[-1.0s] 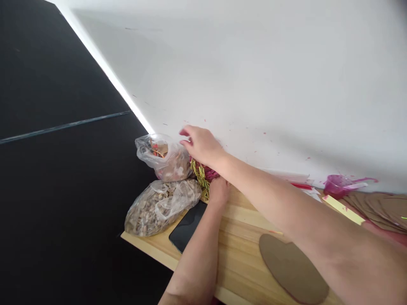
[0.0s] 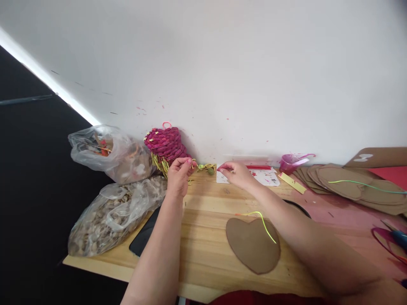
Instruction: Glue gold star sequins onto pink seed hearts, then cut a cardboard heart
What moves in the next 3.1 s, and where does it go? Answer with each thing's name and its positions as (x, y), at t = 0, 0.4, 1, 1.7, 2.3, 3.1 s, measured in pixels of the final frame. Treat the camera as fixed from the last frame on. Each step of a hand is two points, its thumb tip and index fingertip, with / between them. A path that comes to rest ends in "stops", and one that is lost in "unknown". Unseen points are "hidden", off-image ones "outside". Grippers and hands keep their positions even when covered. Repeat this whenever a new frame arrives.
thin gold cord piece: (193, 166) (214, 179) (213, 173) (214, 171) (217, 171) (217, 175)
left hand: (193, 160)/(189, 162) (216, 175)/(211, 176) (207, 164)/(210, 169) (218, 173)/(215, 168) (213, 167)/(215, 173) (215, 168)/(215, 178)
right hand: (220, 169)/(218, 171) (216, 180)/(207, 167) (219, 172)/(218, 174) (222, 169)/(219, 170) (223, 168)/(223, 169) (223, 171)/(222, 172)

